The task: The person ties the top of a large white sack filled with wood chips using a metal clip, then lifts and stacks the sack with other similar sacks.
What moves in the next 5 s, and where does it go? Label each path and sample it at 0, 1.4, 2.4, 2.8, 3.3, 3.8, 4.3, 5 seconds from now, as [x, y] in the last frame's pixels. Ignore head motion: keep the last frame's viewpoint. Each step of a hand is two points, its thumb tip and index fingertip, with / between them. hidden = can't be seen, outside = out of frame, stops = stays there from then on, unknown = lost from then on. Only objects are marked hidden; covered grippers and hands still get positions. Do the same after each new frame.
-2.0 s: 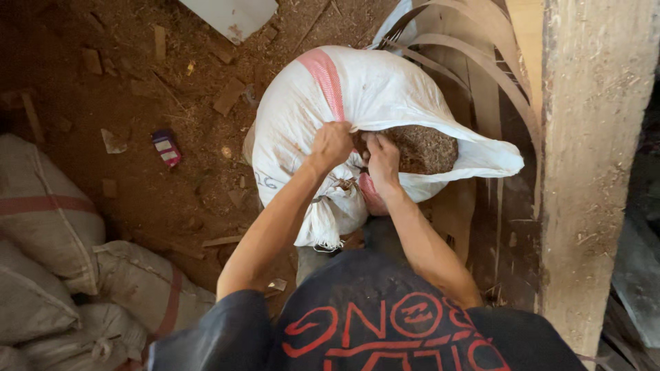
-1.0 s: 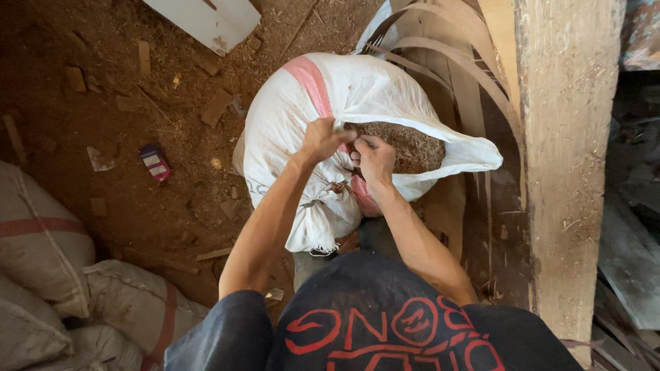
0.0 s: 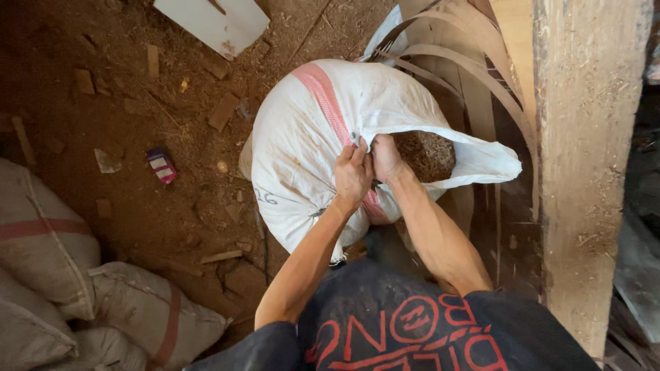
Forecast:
thin dark tying strap: [370, 177] [364, 172] [362, 173] [363, 168] [364, 167] [353, 133] stops
left hand: [364, 156]/[364, 141] [362, 136]/[353, 125] [354, 134]/[359, 140] [356, 133]/[358, 134] [351, 133]/[353, 136] [351, 138]/[352, 134] [355, 140]/[353, 136] [349, 130]/[350, 130]
right hand: [371, 130]/[360, 132] [362, 146]/[357, 138] [367, 135]/[360, 134] [365, 143]/[361, 136] [371, 136]/[364, 135] [369, 134]/[363, 128] [363, 127]/[359, 126] [378, 124]/[373, 121]

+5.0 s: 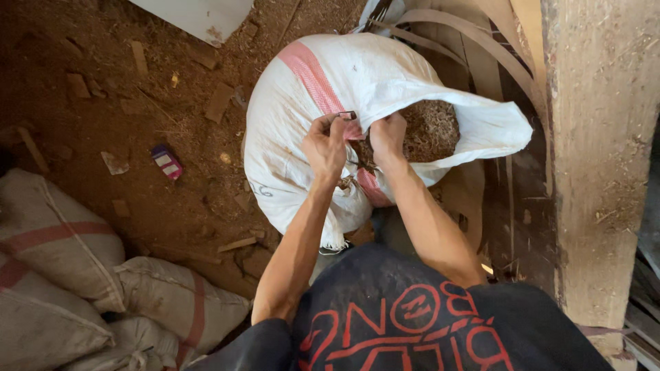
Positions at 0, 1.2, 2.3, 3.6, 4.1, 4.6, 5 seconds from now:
large white sack with red stripe: [349, 130] [338, 125] [344, 120] [330, 112] [341, 119] [342, 127] [351, 142]
thin dark tying strap: [348, 115] [336, 107] [374, 78] [340, 39] [411, 131] [409, 154] [425, 156]
left hand: [341, 118]/[342, 118] [384, 177]/[368, 128] [381, 163]/[355, 131] [374, 128]/[365, 111] [377, 157]/[369, 111] [389, 161]/[379, 124] [392, 172]/[384, 147]
right hand: [373, 107]/[368, 103] [359, 95]/[356, 88] [386, 84]/[389, 95] [337, 10]/[343, 24] [421, 138]/[419, 145] [418, 163]/[418, 173] [431, 158]/[429, 167]

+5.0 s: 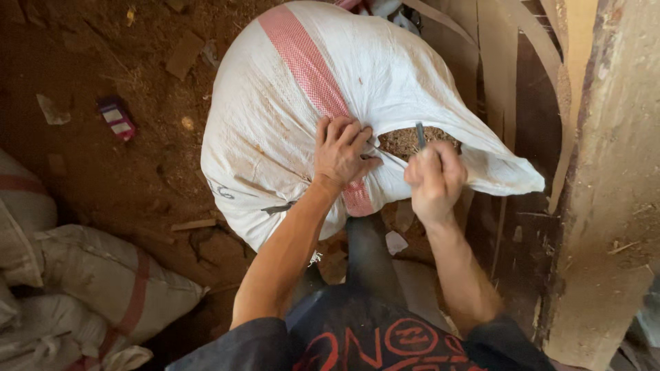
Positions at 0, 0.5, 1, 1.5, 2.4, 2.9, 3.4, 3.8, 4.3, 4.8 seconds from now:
large white sack with red stripe: [330, 120] [337, 112] [348, 120] [359, 123] [355, 120] [344, 118] [348, 112] [336, 112] [338, 114] [365, 119]
thin dark tying strap: [419, 144] [409, 179] [408, 155] [386, 172] [393, 181] [383, 147] [349, 127] [386, 99] [408, 160] [403, 159]
left hand: [376, 164]/[370, 131] [379, 149]/[370, 133] [391, 133]/[382, 96] [381, 47]/[373, 50] [376, 70]/[368, 52] [357, 129]/[360, 122] [372, 145]/[364, 120] [364, 155]/[361, 117] [363, 144]/[363, 128] [456, 91]/[472, 74]
right hand: [426, 149]/[421, 161] [427, 181]/[423, 189] [460, 132]/[451, 135] [422, 164]/[425, 163] [419, 174]/[435, 175] [412, 154]/[433, 146] [377, 141]/[368, 144] [393, 134]/[386, 151] [397, 178]/[387, 183] [436, 156]/[442, 151]

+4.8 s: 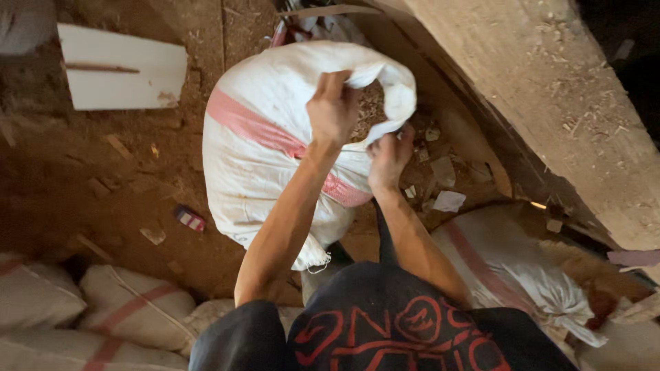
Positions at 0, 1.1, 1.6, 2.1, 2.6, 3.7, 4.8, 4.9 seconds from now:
thin dark tying strap: [357, 150] hidden hidden [345, 145] hidden hidden hidden [337, 145]
left hand: [352, 81]/[350, 65] [352, 115]/[346, 100] [349, 97]/[348, 89] [330, 123]/[277, 68] [350, 139]/[334, 67] [359, 82]/[352, 81] [363, 92]/[356, 85] [361, 93]/[353, 85]
right hand: [383, 132]/[393, 121] [356, 120]/[356, 127] [378, 105]/[378, 111] [386, 100]/[384, 112] [374, 104]/[379, 113] [342, 112]/[342, 105] [376, 115]/[377, 109] [376, 123]/[373, 127]

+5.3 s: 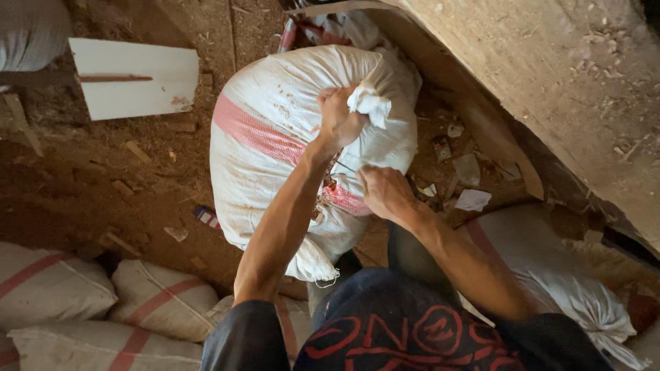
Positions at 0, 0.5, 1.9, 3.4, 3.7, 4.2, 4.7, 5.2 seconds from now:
large white sack with red stripe: [309, 153] [309, 155] [283, 143] [298, 152] [297, 151] [298, 158] [286, 156] [285, 151]
thin dark tying strap: [348, 167] [361, 174] [354, 128] [360, 158] [363, 173] [368, 155] [353, 113] hidden
left hand: [366, 118]/[371, 101] [361, 128]/[367, 116] [328, 74]/[339, 81] [367, 109]/[364, 112] [370, 109]/[365, 102] [341, 105]/[344, 111] [396, 138]/[388, 130] [401, 125]/[386, 114]
right hand: [362, 176]/[366, 185] [378, 182]/[389, 189] [344, 136]/[357, 107] [367, 154]/[372, 136] [365, 177]/[369, 183] [389, 152]/[396, 160] [347, 101]/[353, 108] [310, 124]/[327, 124]

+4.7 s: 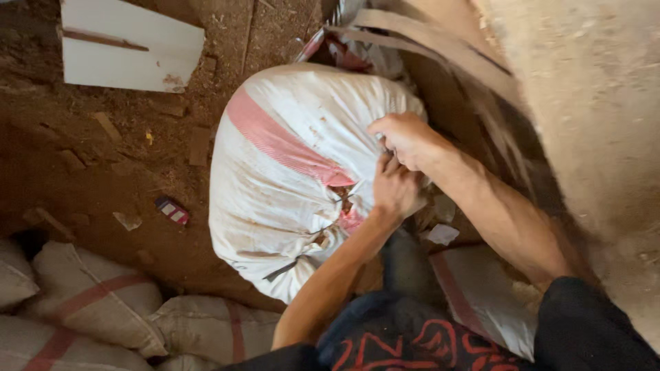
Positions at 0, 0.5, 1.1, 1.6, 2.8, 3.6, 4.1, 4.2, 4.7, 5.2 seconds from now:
large white sack with red stripe: [309, 173] [305, 166] [319, 169] [326, 168] [327, 174] [323, 161] [327, 176] [323, 179] [316, 174] [315, 174]
thin dark tying strap: [383, 142] hidden hidden hidden [371, 165] [372, 163] [373, 161] [372, 166] hidden hidden
left hand: [427, 180]/[422, 171] [432, 167]/[422, 154] [314, 228]/[320, 214] [420, 126]/[395, 130] [416, 104]/[407, 115] [414, 118]/[406, 119] [369, 79]/[365, 110] [345, 103]/[341, 139] [429, 194]/[430, 180] [391, 275]/[405, 259]
right hand: [379, 129]/[383, 138] [339, 144]/[357, 148] [340, 143]/[349, 148] [339, 138]/[345, 147] [368, 168]/[359, 182] [346, 110]/[342, 117] [365, 174]/[366, 189] [373, 179]/[374, 191] [373, 151]/[379, 156] [362, 155]/[372, 151]

